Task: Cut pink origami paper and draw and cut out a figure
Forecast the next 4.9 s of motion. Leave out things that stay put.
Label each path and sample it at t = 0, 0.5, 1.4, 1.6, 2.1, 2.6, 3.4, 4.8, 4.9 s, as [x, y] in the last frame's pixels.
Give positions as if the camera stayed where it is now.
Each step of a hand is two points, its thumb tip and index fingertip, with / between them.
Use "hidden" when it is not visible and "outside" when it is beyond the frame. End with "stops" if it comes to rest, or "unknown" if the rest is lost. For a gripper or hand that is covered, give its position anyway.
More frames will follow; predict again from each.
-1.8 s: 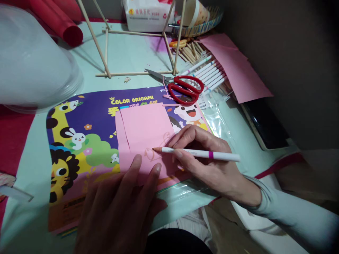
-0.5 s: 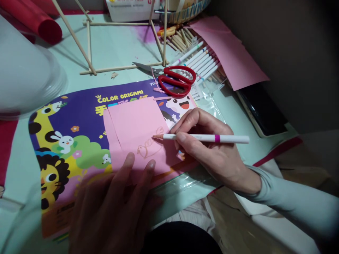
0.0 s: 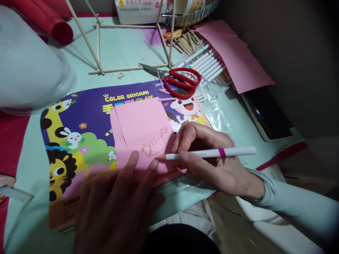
white marker with magenta band: [208, 153] [201, 153] [210, 154] [213, 153] [222, 120] [217, 135] [207, 127] [205, 135] [206, 134]
pink paper with animal drawing: [145, 135] [144, 135] [143, 136] [143, 136] [146, 138] [138, 140] stops
left hand: [149, 193]/[156, 169] [148, 192]/[153, 169] [145, 189]/[153, 168] [148, 190]/[155, 171] [144, 187]/[151, 168] [136, 191]/[140, 176] [140, 195]/[152, 176] [149, 189]/[156, 165] [149, 188]/[156, 164]
right hand: [177, 155]/[190, 162] [173, 153]/[185, 160] [178, 153]/[192, 163] [183, 153]/[194, 160] [206, 115]/[215, 122] [193, 131]/[195, 129] [180, 126]/[185, 129] [178, 136]/[188, 142] [178, 135]/[190, 141]

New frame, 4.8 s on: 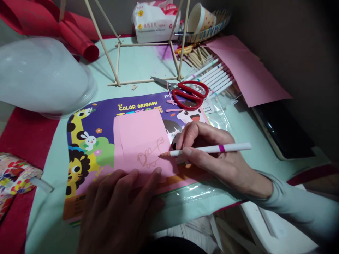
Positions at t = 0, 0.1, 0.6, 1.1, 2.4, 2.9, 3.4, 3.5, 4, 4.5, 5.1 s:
white marker with magenta band: [207, 150] [208, 149] [209, 150] [206, 148] [188, 150] [199, 147] [210, 124] [210, 123] [215, 122] [213, 139] [187, 119]
pink paper with animal drawing: [144, 145] [144, 145] [144, 145] [145, 144] [149, 142] [149, 141] [150, 137] [151, 136] [149, 141] [151, 150] [153, 141]
left hand: [151, 196]/[159, 173] [151, 195]/[159, 172] [149, 192]/[158, 172] [148, 195]/[152, 175] [153, 196]/[152, 174] [150, 196]/[152, 175] [151, 196]/[150, 168] [150, 195]/[150, 168] [146, 191]/[146, 174] [138, 199]/[132, 175] [143, 118]/[136, 112]
right hand: [180, 148]/[190, 154] [181, 147]/[192, 153] [183, 150]/[191, 156] [184, 147]/[190, 153] [166, 150]/[172, 155] [174, 148]/[185, 153] [190, 118]/[196, 125] [191, 116]/[196, 124] [196, 113]/[198, 122] [192, 135]/[181, 135] [182, 112]/[169, 113]

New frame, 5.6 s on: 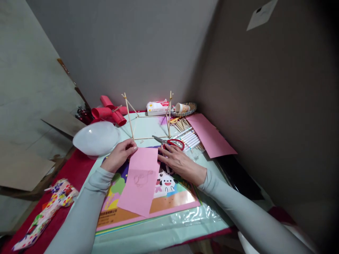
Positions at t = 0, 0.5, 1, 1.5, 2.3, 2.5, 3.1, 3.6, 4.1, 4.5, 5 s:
white marker with magenta band: [168, 162] [164, 159] [160, 155] stops
pink paper with animal drawing: [144, 167] [145, 160] [142, 161] [142, 188] [143, 182] [142, 181] [141, 178] [141, 176] [139, 176] [141, 172] [142, 168]
left hand: [141, 147]/[135, 150] [138, 139]/[134, 142] [126, 183]/[131, 183] [128, 215]/[135, 215] [132, 185]/[134, 185] [132, 185]/[134, 185] [135, 178]/[135, 178] [136, 172]/[132, 179] [133, 170]/[132, 177] [135, 169]/[139, 167] [136, 169]/[140, 163]
right hand: [166, 162]/[155, 157] [153, 146]/[158, 150] [159, 183]/[154, 180] [157, 209]/[154, 208] [148, 199]/[150, 190] [147, 197]/[149, 190] [149, 178]/[155, 184] [149, 177]/[153, 175] [148, 184]/[150, 180] [147, 175]/[152, 176] [150, 168]/[152, 170]

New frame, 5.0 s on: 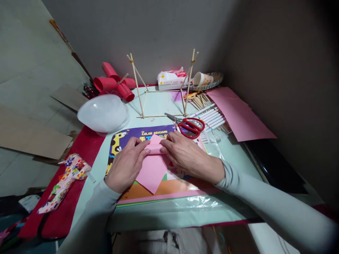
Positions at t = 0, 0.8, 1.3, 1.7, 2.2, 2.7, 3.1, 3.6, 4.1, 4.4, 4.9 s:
left hand: [148, 148]/[151, 142] [150, 150]/[154, 144] [150, 151]/[154, 141] [151, 151]/[152, 143] [152, 155]/[153, 148] [147, 147]/[152, 143] [146, 145]/[151, 145] [145, 147]/[154, 146] [139, 147]/[153, 144] [140, 149]/[151, 148] [143, 148]/[151, 149]
right hand: [163, 149]/[166, 151] [164, 152]/[162, 146] [165, 153]/[164, 145] [165, 154]/[165, 148] [165, 156]/[164, 148] [166, 156]/[165, 151] [167, 155]/[166, 153] [169, 155]/[166, 151] [169, 156]/[165, 151] [165, 155]/[163, 148] [177, 147]/[170, 148]

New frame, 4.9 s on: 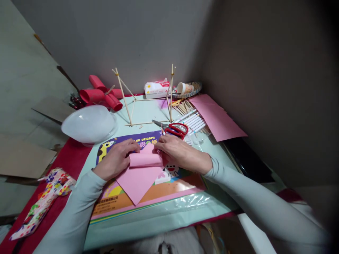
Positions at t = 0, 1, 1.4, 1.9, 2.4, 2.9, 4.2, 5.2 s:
pink paper with animal drawing: [145, 159] [142, 153] [136, 153] [141, 150] [144, 147] [146, 145] [150, 142] [138, 140]
plain pink paper piece: [138, 181] [138, 181] [138, 181] [138, 181] [138, 181] [122, 202] [129, 203] [129, 203]
left hand: [130, 155]/[139, 156] [128, 154]/[137, 148] [122, 147]/[113, 139] [117, 145]/[124, 136] [128, 145]/[126, 145] [135, 145]/[132, 138] [136, 136]/[144, 141] [129, 134]/[139, 140]
right hand: [163, 152]/[158, 154] [157, 147]/[148, 148] [164, 149]/[148, 148] [158, 143]/[154, 143] [154, 148]/[157, 139] [154, 145]/[155, 137] [156, 146]/[159, 138] [155, 139]/[158, 132]

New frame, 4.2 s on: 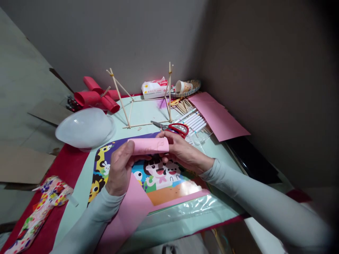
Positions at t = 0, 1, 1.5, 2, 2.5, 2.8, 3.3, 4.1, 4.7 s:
pink paper with animal drawing: [149, 146] [136, 144] [144, 135] [145, 134] [146, 135] [145, 135] [142, 135] [138, 133] [124, 130]
plain pink paper piece: [129, 213] [129, 213] [129, 213] [129, 213] [129, 213] [129, 213] [129, 213] [129, 213] [117, 222]
left hand: [134, 140]/[143, 145] [126, 139]/[137, 145] [133, 141]/[141, 141] [140, 142]/[141, 145] [139, 143]/[141, 149] [137, 143]/[141, 148] [141, 146]/[140, 148] [139, 145]/[135, 144] [127, 138]/[123, 146]
right hand: [155, 150]/[158, 141] [154, 143]/[157, 136] [154, 140]/[156, 141] [156, 136]/[154, 137] [157, 137]/[156, 136] [156, 137]/[153, 135] [156, 140]/[156, 140] [161, 132]/[159, 127] [124, 224]/[126, 198]

